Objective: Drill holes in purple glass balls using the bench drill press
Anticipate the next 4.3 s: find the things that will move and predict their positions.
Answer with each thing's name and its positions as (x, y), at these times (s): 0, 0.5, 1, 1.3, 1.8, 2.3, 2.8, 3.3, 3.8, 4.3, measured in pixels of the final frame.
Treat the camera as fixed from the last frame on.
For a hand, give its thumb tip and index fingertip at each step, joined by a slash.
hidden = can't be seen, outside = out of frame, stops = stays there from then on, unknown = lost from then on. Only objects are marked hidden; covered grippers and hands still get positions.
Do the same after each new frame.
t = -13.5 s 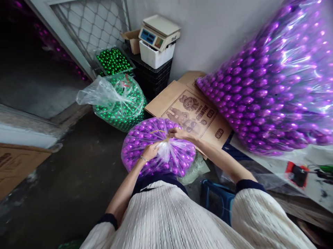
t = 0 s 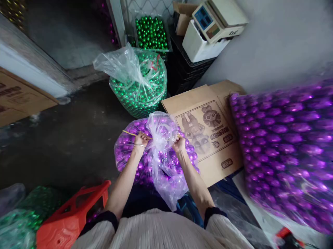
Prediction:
clear sack of purple balls: (155, 154) (155, 154) (154, 154) (154, 155) (158, 158) (157, 157) (156, 157) (156, 159) (158, 160) (159, 159)
yellow tie strip: (143, 138) (143, 139) (142, 137) (156, 133) (159, 141) (152, 139) (156, 143) (157, 147) (159, 144) (159, 143)
left hand: (142, 130)/(141, 136) (141, 129)/(144, 130) (141, 129)/(144, 135) (160, 138)/(160, 139) (162, 144)/(161, 146) (158, 138)/(158, 137) (157, 143)/(158, 140) (158, 140)/(159, 141) (157, 139)/(158, 140) (157, 138)/(157, 140)

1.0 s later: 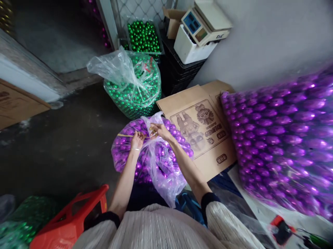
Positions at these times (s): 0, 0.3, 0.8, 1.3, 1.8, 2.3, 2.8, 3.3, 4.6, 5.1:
clear sack of purple balls: (151, 152) (151, 153) (155, 155) (154, 155) (154, 155) (153, 158) (156, 158) (156, 157) (165, 163) (160, 164)
yellow tie strip: (138, 137) (152, 132) (155, 140) (148, 138) (152, 142) (154, 145) (155, 143) (156, 141) (150, 147) (150, 147)
left hand: (137, 129)/(140, 135) (156, 137)/(156, 138) (158, 143)/(158, 144) (155, 137)/(154, 136) (154, 141)/(155, 138) (155, 139)/(156, 140) (153, 138)/(155, 139) (153, 136)/(154, 139) (148, 174)/(151, 163) (172, 196)/(170, 184)
right hand: (149, 125)/(148, 128) (156, 119)/(154, 123) (156, 137)/(153, 139) (160, 139)/(158, 141) (155, 134)/(152, 134) (155, 137)/(150, 138) (158, 137)/(153, 138) (158, 134)/(154, 136) (187, 159)/(188, 147) (173, 165)/(171, 156)

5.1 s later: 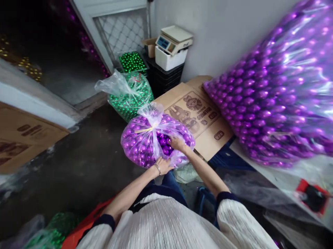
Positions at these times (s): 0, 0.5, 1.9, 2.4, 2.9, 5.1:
clear sack of purple balls: (156, 140) (155, 142) (142, 144) stops
blue plastic stool: (207, 204) (207, 204) (207, 204) (225, 220) (230, 225) hidden
left hand: (173, 168)/(171, 160) (175, 173)/(176, 163) (231, 202)/(222, 198) (227, 197)/(225, 199) (228, 201)/(227, 204) unknown
right hand: (168, 141)/(166, 135) (171, 134)/(172, 130) outside outside (264, 239)/(264, 235) unknown

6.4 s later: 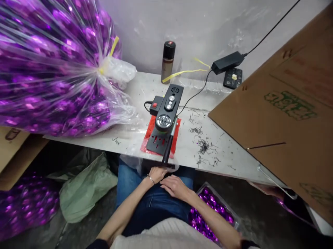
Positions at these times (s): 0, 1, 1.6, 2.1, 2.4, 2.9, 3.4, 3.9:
empty clear plastic bag: (148, 165) (157, 160) (160, 163) (160, 161) (154, 178) (151, 184) (152, 184) (155, 185)
left hand: (165, 172)/(167, 172) (137, 156)/(136, 150) (120, 182)/(125, 174) (137, 170)/(140, 168) (87, 189)/(93, 190) (89, 209)/(93, 209) (159, 188)/(161, 187) (144, 151)/(150, 144)
right hand: (163, 186)/(160, 183) (197, 181)/(197, 182) (188, 187)/(183, 175) (178, 173)/(179, 172) (210, 208)/(205, 206) (196, 210)/(192, 209) (182, 150)/(182, 148) (187, 146)/(187, 145)

